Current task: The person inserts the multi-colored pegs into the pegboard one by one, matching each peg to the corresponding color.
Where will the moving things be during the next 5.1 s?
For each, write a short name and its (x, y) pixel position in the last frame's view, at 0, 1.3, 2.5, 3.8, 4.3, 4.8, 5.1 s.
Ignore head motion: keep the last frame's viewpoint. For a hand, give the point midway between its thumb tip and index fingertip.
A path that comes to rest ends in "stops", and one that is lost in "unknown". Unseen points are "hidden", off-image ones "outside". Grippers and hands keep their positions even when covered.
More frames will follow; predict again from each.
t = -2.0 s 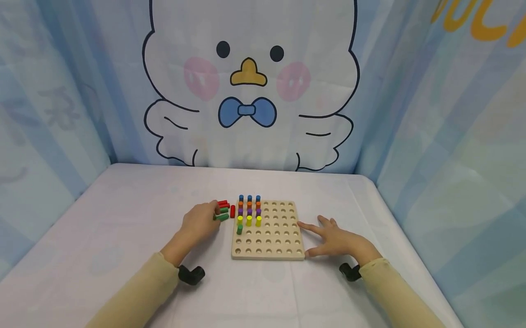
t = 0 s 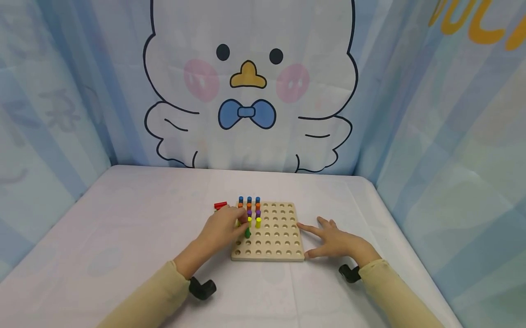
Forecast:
green peg: (223, 216) (223, 216) hidden (230, 217) (241, 216) (254, 223) (257, 228)
left hand: (250, 225) (253, 228) (239, 216) (233, 218) (244, 216) (255, 220) (258, 224)

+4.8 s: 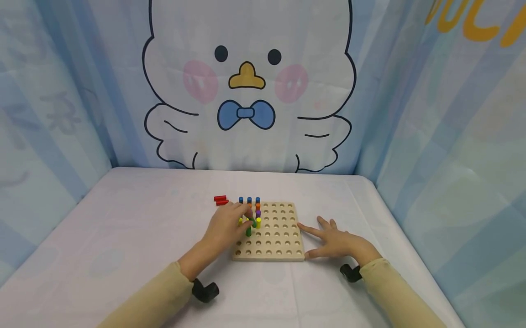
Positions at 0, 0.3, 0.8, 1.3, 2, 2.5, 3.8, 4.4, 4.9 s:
green peg: (253, 223) (257, 228) stops
left hand: (255, 220) (258, 224) (260, 226) (261, 227) (263, 227) (263, 227) (262, 226) (261, 229) (243, 205)

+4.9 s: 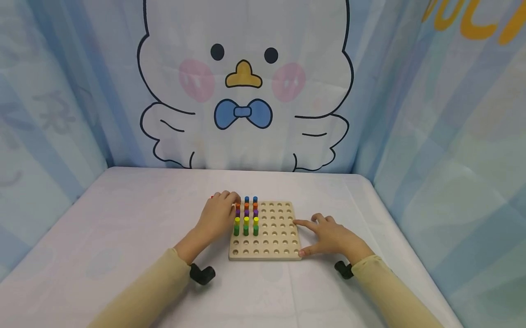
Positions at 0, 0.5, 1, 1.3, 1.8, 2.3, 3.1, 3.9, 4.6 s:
red peg: (230, 210) (230, 210) (226, 213) (226, 214) (225, 224) (233, 241) stops
left hand: (240, 205) (232, 209) (232, 212) (231, 216) (232, 226) (237, 230) (242, 231) (234, 209) (229, 205)

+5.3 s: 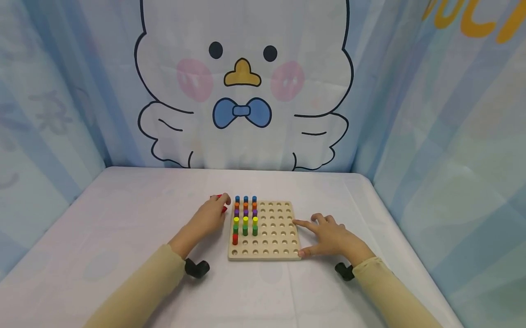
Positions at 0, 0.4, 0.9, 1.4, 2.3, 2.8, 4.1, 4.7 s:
red peg: (224, 210) (229, 208) (244, 230) (245, 241) stops
red peg: (215, 197) (215, 197) (215, 197) (215, 197) (215, 197) hidden (222, 201) (251, 227)
left hand: (230, 209) (235, 209) (246, 221) (249, 232) (246, 226) (229, 205) (227, 202) (253, 220)

